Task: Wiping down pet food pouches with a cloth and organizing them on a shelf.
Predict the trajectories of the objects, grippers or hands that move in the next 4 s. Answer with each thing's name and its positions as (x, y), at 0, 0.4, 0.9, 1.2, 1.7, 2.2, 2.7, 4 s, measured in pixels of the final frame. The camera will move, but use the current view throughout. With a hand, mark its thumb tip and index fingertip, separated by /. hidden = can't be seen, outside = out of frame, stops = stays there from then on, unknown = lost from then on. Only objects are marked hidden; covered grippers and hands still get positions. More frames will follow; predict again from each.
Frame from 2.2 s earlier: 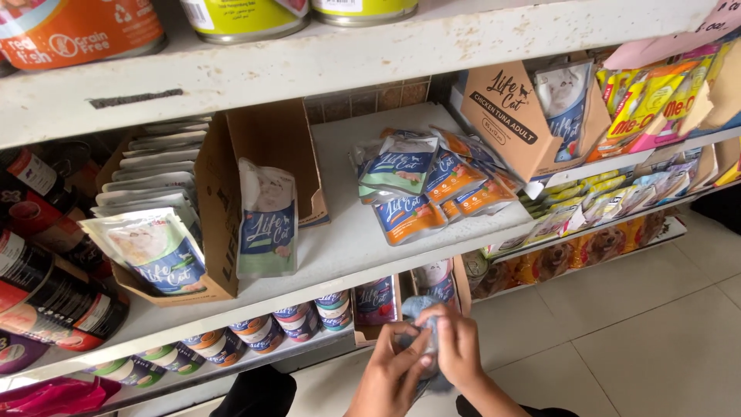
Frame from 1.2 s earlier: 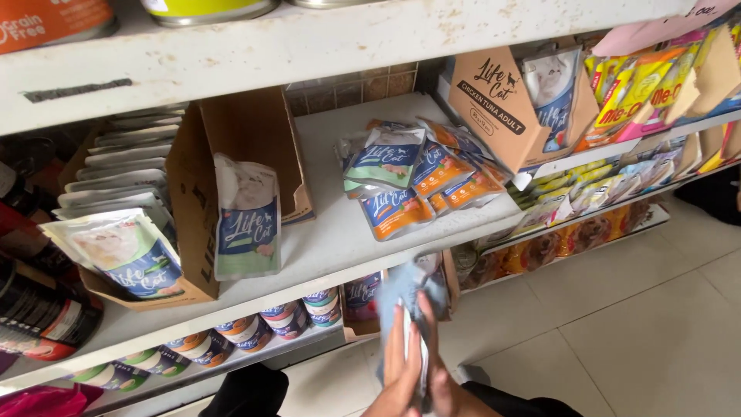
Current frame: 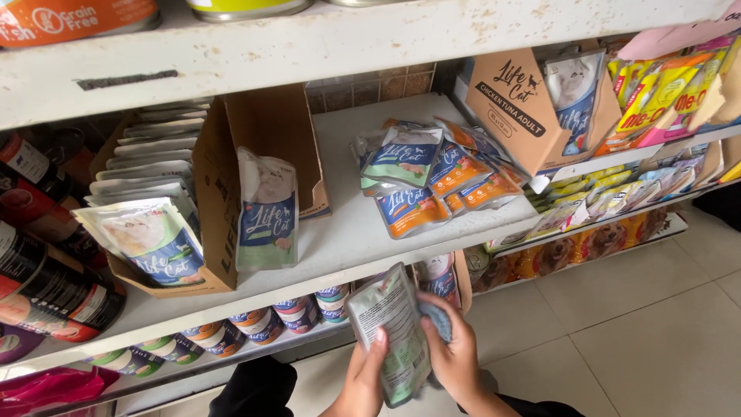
blue cloth: (437, 320) (399, 340) (405, 355) (403, 295) (338, 338) (451, 347) (412, 335) (390, 273)
green Life Cat food pouch: (391, 334) (374, 329) (388, 323) (420, 352) (386, 334) (423, 283) (382, 245) (352, 224)
left hand: (381, 335)/(394, 309) (384, 353)/(391, 317) (376, 378)/(389, 295) (430, 383)/(413, 320) (394, 375)/(367, 307) (417, 340)/(399, 300) (374, 293)/(383, 295) (294, 294)/(270, 269)
right hand: (422, 323)/(422, 297) (379, 399)/(381, 357) (392, 386)/(408, 340) (441, 372)/(418, 308) (379, 379)/(370, 336) (434, 307)/(450, 278) (410, 311)/(429, 273) (360, 298)/(368, 268)

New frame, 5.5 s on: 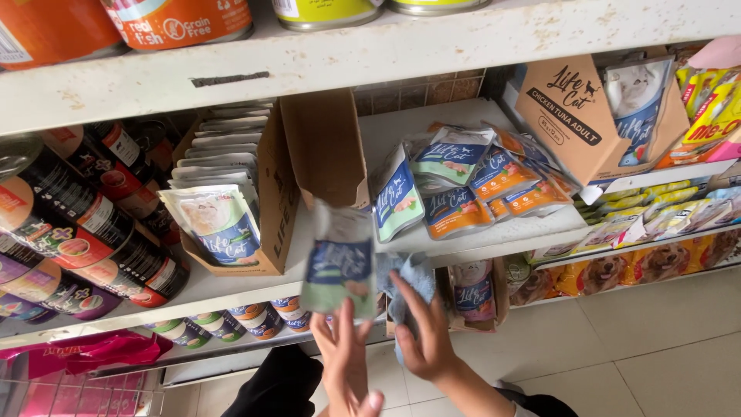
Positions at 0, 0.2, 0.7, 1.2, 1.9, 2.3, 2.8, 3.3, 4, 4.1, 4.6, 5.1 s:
blue cloth: (405, 284) (375, 282) (452, 346) (452, 350) (489, 282) (478, 254) (461, 290) (446, 293) (432, 290) (432, 289) (443, 283) (449, 290)
green Life Cat food pouch: (340, 261) (408, 292) (480, 267) (474, 276) (437, 270) (384, 260) (371, 280) (383, 278) (386, 272) (385, 272) (379, 278) (384, 279)
left hand: (371, 354)/(349, 307) (411, 357)/(395, 336) (369, 329)/(391, 332) (340, 302)/(375, 322) (427, 306)/(442, 287) (401, 289)/(413, 283) (389, 316)/(409, 317) (399, 322)/(405, 296) (392, 324)/(406, 310) (393, 321)/(405, 309) (403, 325)/(408, 316) (402, 323)/(406, 311)
right hand: (400, 328)/(396, 280) (437, 338)/(404, 296) (484, 302)/(482, 295) (475, 311)/(475, 308) (460, 304)/(500, 268) (441, 280)/(448, 273) (416, 310)/(418, 298) (415, 321)/(412, 299) (414, 310)/(425, 299) (411, 310)/(425, 299) (415, 310)/(422, 290) (424, 319)/(433, 297)

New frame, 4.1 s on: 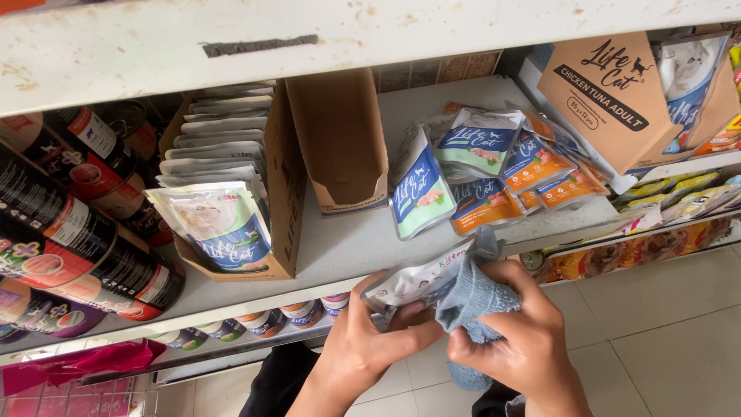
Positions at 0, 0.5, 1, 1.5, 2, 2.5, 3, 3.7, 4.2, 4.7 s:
blue cloth: (472, 303) (489, 299) (492, 304) (481, 305) (475, 302) (487, 304) (504, 313) (508, 307) (502, 297) (527, 241)
green Life Cat food pouch: (415, 281) (411, 289) (418, 292) (423, 290) (425, 288) (422, 294) (425, 305) (418, 303) (415, 297) (401, 259)
left hand: (422, 335)/(440, 325) (436, 341)/(447, 335) (436, 341)/(445, 330) (425, 328)/(445, 325) (420, 322)/(444, 323) (435, 333)/(445, 321) (438, 336)/(462, 335) (442, 341)/(460, 334) (425, 324)/(446, 317) (410, 290)/(371, 241)
right hand: (448, 327)/(465, 314) (456, 329)/(465, 306) (462, 336)/(474, 313) (462, 335)/(462, 314) (460, 329)/(457, 310) (459, 330)/(468, 312) (467, 348)/(476, 339) (491, 339)/(511, 334) (504, 317)/(501, 295) (573, 272)/(591, 187)

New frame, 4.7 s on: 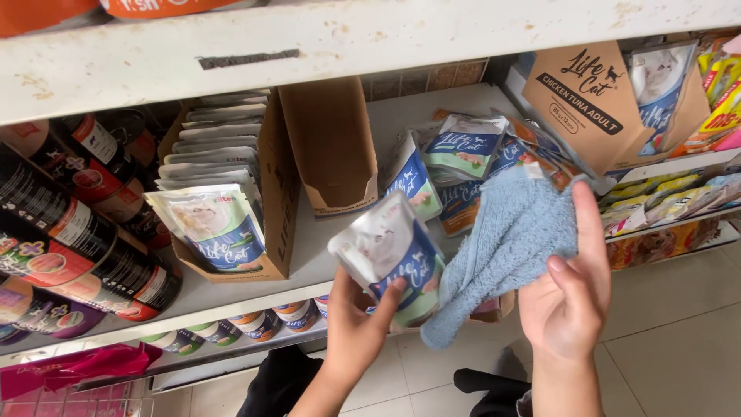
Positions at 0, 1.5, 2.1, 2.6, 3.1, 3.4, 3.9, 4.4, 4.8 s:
blue cloth: (509, 237) (430, 341) (454, 320) (471, 304) (519, 306) (499, 281) (494, 292) (499, 298) (500, 299)
green Life Cat food pouch: (391, 257) (377, 304) (413, 311) (443, 287) (458, 313) (456, 317) (444, 310) (441, 308) (447, 312)
left hand: (400, 287)/(363, 240) (359, 277)/(385, 276) (388, 287)/(409, 294) (424, 310)/(428, 278) (444, 322)/(477, 311) (450, 326)/(483, 323) (456, 332)/(466, 327) (462, 337)/(473, 329) (454, 334)/(470, 329)
right hand: (551, 265)/(568, 185) (463, 370)/(470, 363) (441, 325)/(436, 307) (501, 268)/(480, 261) (525, 333)/(504, 260) (454, 369)/(501, 264) (469, 351)/(492, 279) (475, 350)/(500, 282) (464, 356)/(502, 279)

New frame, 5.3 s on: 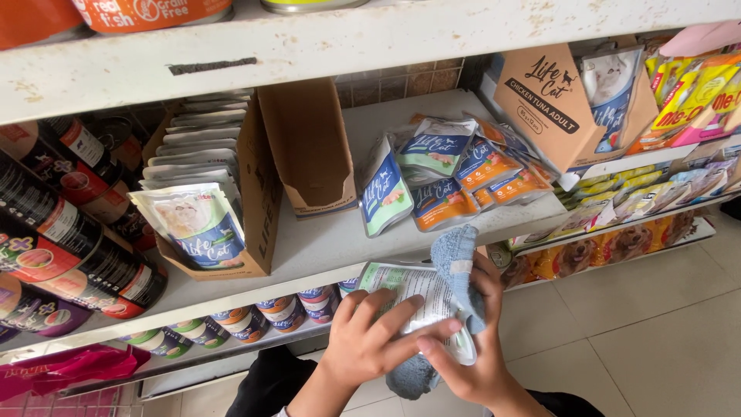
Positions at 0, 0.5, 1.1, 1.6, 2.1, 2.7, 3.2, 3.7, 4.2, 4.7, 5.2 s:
blue cloth: (459, 284) (461, 322) (373, 322) (339, 323) (351, 331) (366, 339) (446, 335) (451, 319) (451, 335) (453, 329) (450, 322)
green Life Cat food pouch: (415, 301) (389, 271) (393, 260) (390, 254) (398, 254) (392, 260) (413, 258) (421, 265) (427, 270) (433, 269) (440, 249)
left hand: (421, 323)/(441, 313) (376, 278)/(384, 273) (358, 286)/(383, 286) (367, 361)/(376, 344) (373, 345)/(372, 311) (401, 320)/(391, 246) (391, 297)/(368, 236) (395, 298)/(378, 241) (400, 306)/(385, 247) (407, 308)/(387, 244) (426, 310)/(426, 299)
right hand: (428, 343)/(463, 266) (490, 284)/(495, 259) (395, 362)/(405, 335) (364, 347)/(360, 292) (364, 358)/(374, 294) (380, 356)/(369, 319) (457, 290)/(444, 263) (446, 303)/(448, 306) (452, 299)/(460, 314) (459, 292)/(462, 308) (472, 280)/(463, 293)

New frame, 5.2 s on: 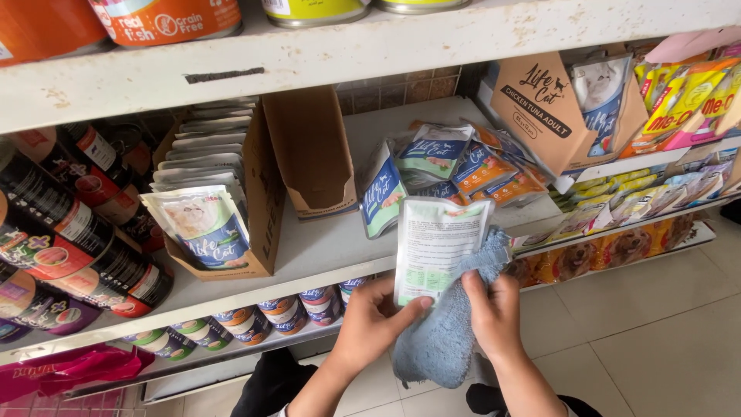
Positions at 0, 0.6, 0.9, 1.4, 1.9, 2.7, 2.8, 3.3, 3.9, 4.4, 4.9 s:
blue cloth: (448, 319) (455, 313) (448, 318) (443, 323) (438, 323) (436, 328) (436, 327) (432, 323) (436, 320) (431, 319) (430, 325)
green Life Cat food pouch: (438, 249) (413, 237) (415, 243) (384, 258) (384, 264) (378, 273) (379, 275) (391, 282) (398, 287) stops
left hand: (425, 307)/(424, 297) (409, 294)/(411, 288) (414, 301)/(414, 296) (400, 285)/(397, 270) (397, 283)/(395, 274) (378, 269)/(383, 268) (380, 270)/(385, 270) (395, 277)/(396, 279) (403, 286)/(405, 285) (406, 290)/(407, 286) (414, 299)/(406, 288)
right hand: (468, 278)/(460, 292) (445, 290)/(445, 293) (442, 294)/(439, 286) (423, 303)/(420, 295) (418, 308)/(419, 298) (411, 315)/(413, 304) (412, 317)/(412, 300) (420, 309)/(426, 289) (428, 296)/(440, 279) (427, 299)/(432, 261) (429, 302)/(435, 280)

